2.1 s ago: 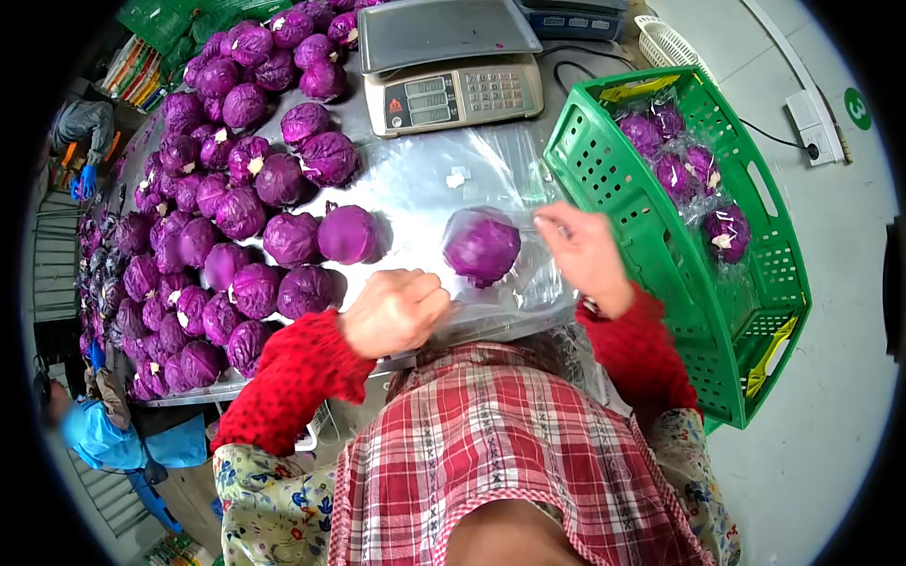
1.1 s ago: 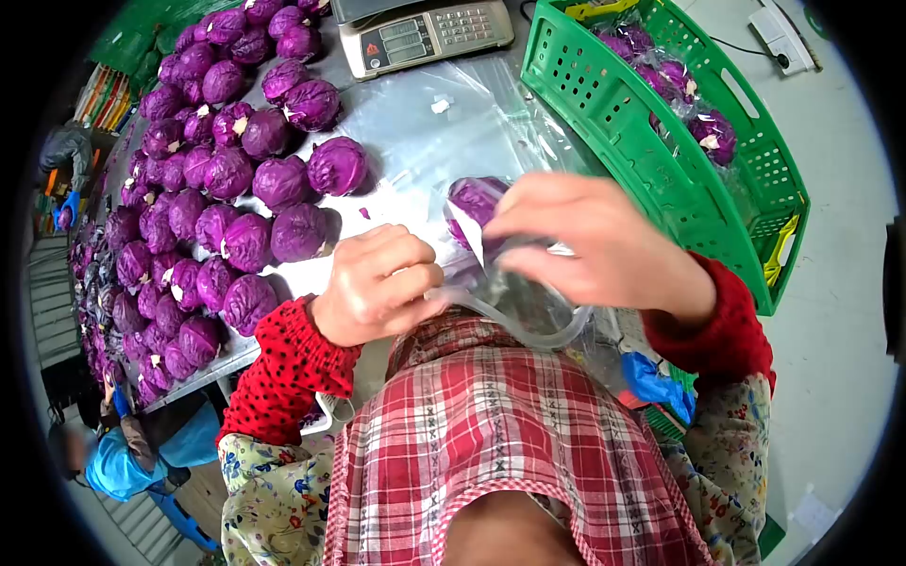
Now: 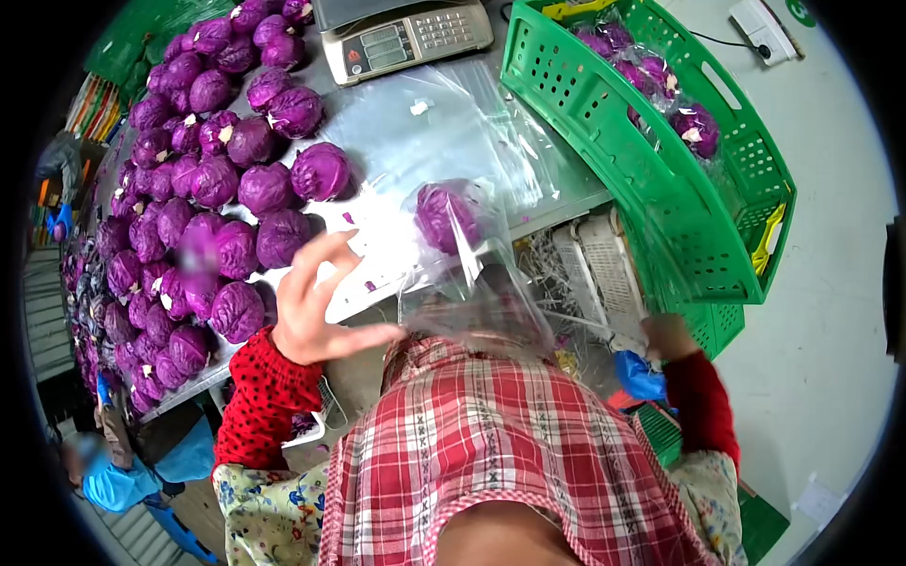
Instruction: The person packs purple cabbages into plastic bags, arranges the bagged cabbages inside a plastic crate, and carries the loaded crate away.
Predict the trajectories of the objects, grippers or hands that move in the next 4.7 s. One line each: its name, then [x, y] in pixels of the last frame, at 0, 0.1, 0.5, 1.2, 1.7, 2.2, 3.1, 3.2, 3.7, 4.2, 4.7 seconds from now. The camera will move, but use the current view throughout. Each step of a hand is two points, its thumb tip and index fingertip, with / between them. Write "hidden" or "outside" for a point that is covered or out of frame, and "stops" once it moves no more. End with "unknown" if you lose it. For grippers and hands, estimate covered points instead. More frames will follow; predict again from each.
purple cabbage: [449, 218] [449, 218] [449, 213] [449, 221] [456, 220] [703, 124] [673, 141] stops
clear plastic bag: [460, 262] [462, 256] [450, 218] [446, 224] [453, 220] [698, 116] [675, 141] stops
purple cabbage: [235, 54] [235, 54] [235, 54] [235, 54] [235, 54] [235, 54] [248, 65] [243, 59] [495, 118] [556, 204] [511, 195]
clear plastic bag: hidden hidden hidden hidden hidden hidden hidden hidden [432, 142] [468, 175] [471, 158]
left hand: [401, 326]/[370, 250] [402, 309]/[372, 201] [378, 207]/[403, 211] [386, 213]/[385, 229] [411, 219]/[419, 211] [561, 136]/[554, 112] [243, 62]/[236, 85] [237, 57]/[235, 77] [441, 167]/[429, 147] [460, 202]/[458, 190] [443, 184]/[447, 172]
right hand: [637, 325]/[638, 314] [588, 313]/[590, 290] [528, 203]/[517, 208] [501, 185]/[501, 182] [491, 197]/[489, 184] [730, 126]/[699, 121] [460, 129]/[463, 124] [448, 130]/[450, 125] [542, 94]/[494, 97] [584, 181]/[544, 182] [535, 167]/[502, 172]

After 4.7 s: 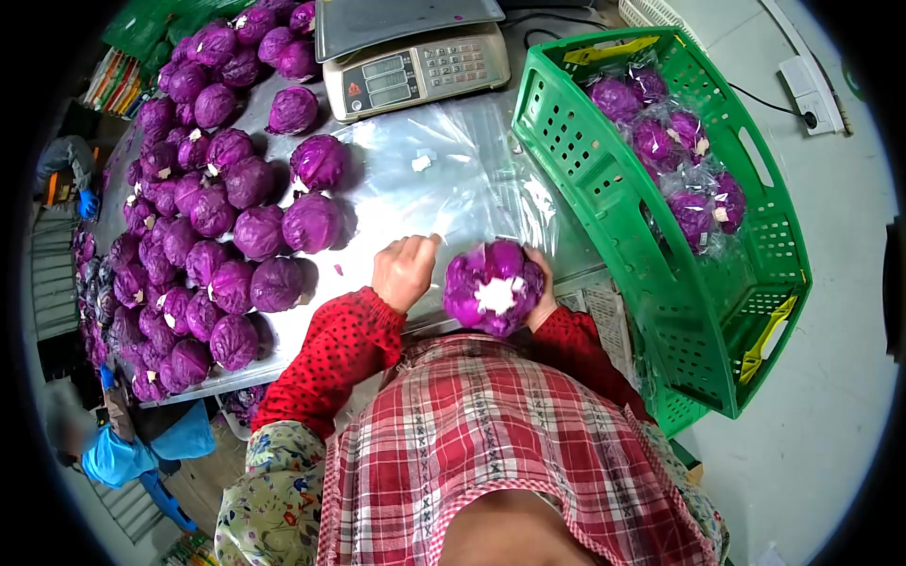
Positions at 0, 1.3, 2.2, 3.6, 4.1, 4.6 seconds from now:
purple cabbage: [493, 289] [423, 233] [366, 353] [344, 393] [338, 365] [366, 333]
clear plastic bag: [460, 233] [404, 211] [411, 324] [390, 384] [384, 363] [392, 343]
left hand: [428, 260]/[432, 249] [422, 297]/[429, 279] [345, 391]/[338, 370] [377, 417]/[348, 416] [368, 417]/[340, 413] [380, 383]/[331, 329]
right hand: [530, 245]/[495, 245] [459, 193]/[468, 189] [490, 278]/[494, 270] [388, 437]/[382, 420] [693, 498]/[705, 486] [402, 323]/[376, 307]

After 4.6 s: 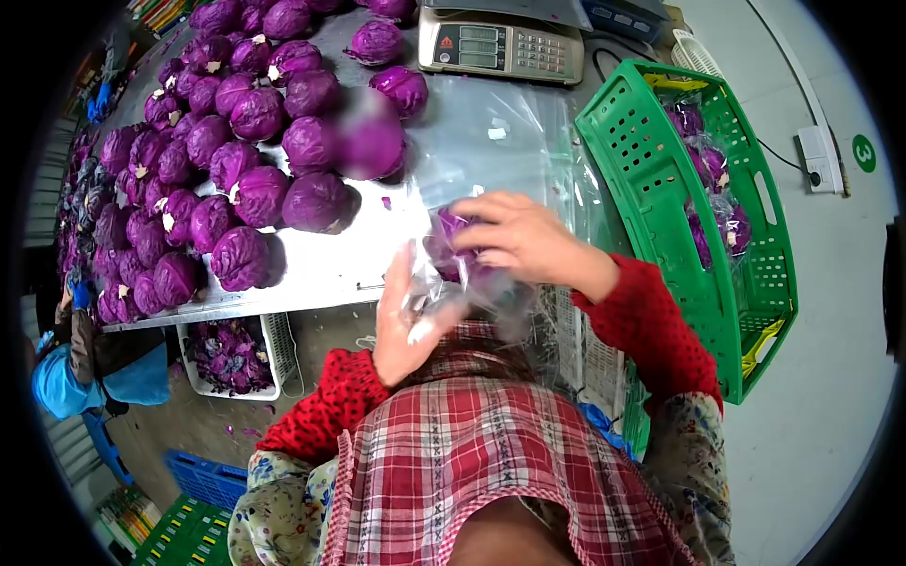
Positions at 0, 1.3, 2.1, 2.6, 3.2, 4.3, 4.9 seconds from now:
purple cabbage: [460, 243] [448, 247] [726, 213] [722, 231] [714, 217] stops
clear plastic bag: [467, 269] [438, 239] [725, 209] [722, 231] [716, 217] stops
purple cabbage: [256, 113] [256, 113] [256, 113] [256, 113] [259, 117] outside outside
left hand: [455, 305]/[403, 240] [363, 218]/[369, 237] [678, 189]/[687, 179] [537, 158]/[531, 152] [269, 130]/[271, 82] [314, 9]/outside [323, 4]/outside
right hand: [491, 245]/[472, 222] [494, 176]/[490, 175] [761, 223]/[757, 197] [715, 264]/[707, 275] [707, 135]/[718, 126] [699, 138]/[706, 132] [690, 108]/[693, 100]

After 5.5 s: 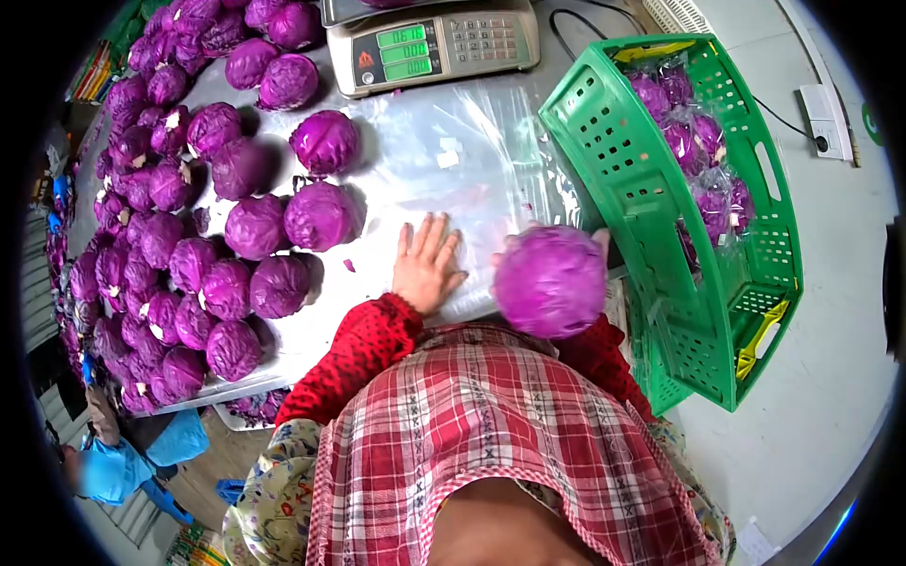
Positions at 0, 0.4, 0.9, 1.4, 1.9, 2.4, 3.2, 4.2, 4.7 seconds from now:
purple cabbage: [549, 280] [564, 310] [529, 300] [530, 272] [497, 272] [487, 211] [486, 393] [507, 379] [505, 369]
clear plastic bag: [467, 233] [475, 239] [484, 239] [497, 235] [492, 254] [479, 229] [499, 345] [515, 424] [515, 409]
left hand: [461, 269]/[451, 228] [458, 272]/[458, 254] [473, 271]/[470, 256] [457, 277]/[465, 261] [487, 307]/[530, 257] [460, 296]/[492, 245] [387, 354]/[348, 344] [467, 455]/[454, 472] [461, 452]/[461, 455]
right hand: [598, 229]/[534, 226] [595, 276]/[551, 269] [564, 260]/[519, 259] [563, 233]/[516, 232] [525, 305]/[552, 244] [536, 223]/[541, 212] [660, 234]/[651, 217] [491, 481]/[505, 467] [483, 457]/[494, 446]

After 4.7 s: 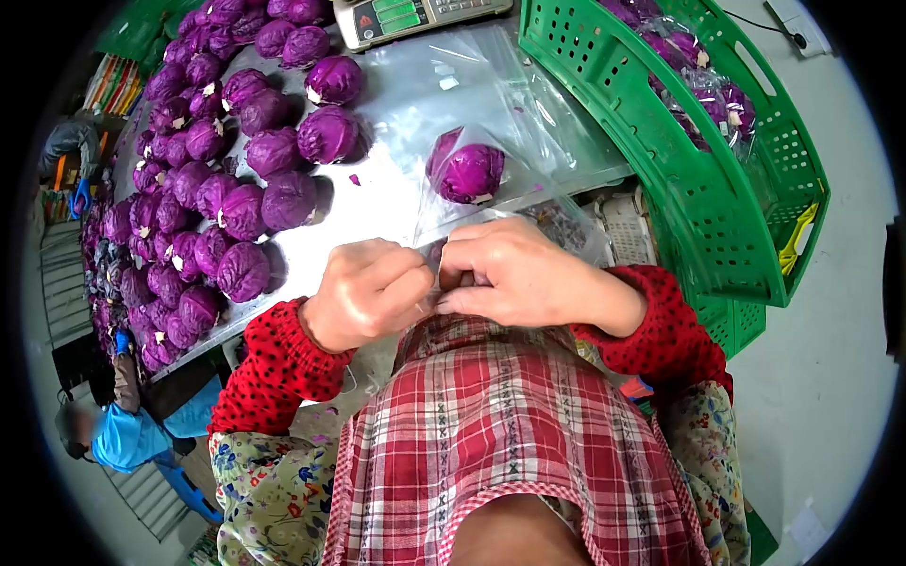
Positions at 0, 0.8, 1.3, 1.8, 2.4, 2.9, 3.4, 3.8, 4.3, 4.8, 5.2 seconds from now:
purple cabbage: outside outside outside outside outside outside outside outside outside [534, 109] [537, 189]
purple cabbage: [464, 166] [437, 137] [423, 137] [445, 181] [452, 194] [433, 170] [791, 135] [759, 155] hidden hidden hidden
clear plastic bag: [474, 198] [429, 93] [414, 115] [447, 180] [451, 194] [437, 165] [789, 129] [759, 155] hidden hidden hidden
left hand: [429, 296]/[419, 277] [415, 157]/[359, 95] [370, 96]/[359, 91] [373, 188]/[381, 200] [375, 210]/[386, 234] [430, 190]/[437, 158] [579, 125]/[585, 84] [447, 158]/[439, 129] [469, 170]/[462, 161] [473, 171]/[473, 157] [472, 178]/[468, 168]
right hand: [453, 295]/[466, 279] [519, 117]/[526, 89] [426, 80]/[428, 71] [516, 177]/[521, 166] [504, 156]/[503, 149] [477, 150]/[467, 128] [822, 148]/[800, 128] [777, 115]/[790, 124] outside [546, 53]/[496, 73] [551, 139]/[502, 157]

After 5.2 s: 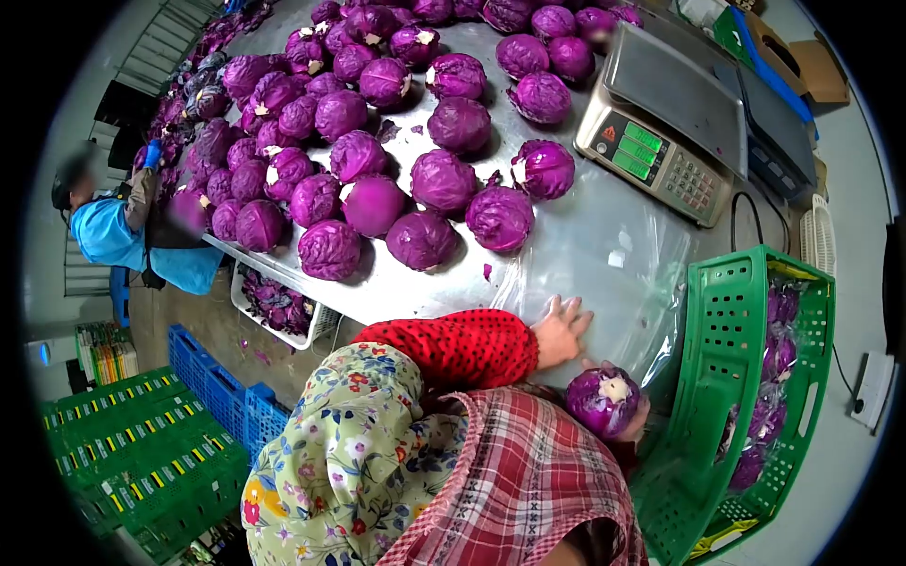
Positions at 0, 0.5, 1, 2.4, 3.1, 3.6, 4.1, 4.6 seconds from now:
purple cabbage: [603, 400] [586, 413] [589, 411] [627, 346] [607, 372] [552, 418] [544, 436] [543, 418]
clear plastic bag: [580, 290] [578, 296] [579, 299] [617, 340] [595, 358] [533, 414] [531, 425] [531, 416]
left hand: [571, 351]/[574, 340] [567, 344]/[581, 325] [570, 355]/[582, 337] [580, 401]/[617, 386] [576, 380]/[579, 379] [473, 487]/[474, 489] [464, 487]/[463, 494] [465, 477]/[460, 485]
right hand: [645, 392]/[604, 364] [641, 404]/[592, 377] [631, 397]/[595, 380] [671, 352]/[708, 346] [682, 404]/[685, 399] [509, 510]/[520, 495] [489, 524]/[502, 517] [515, 527]/[519, 524]

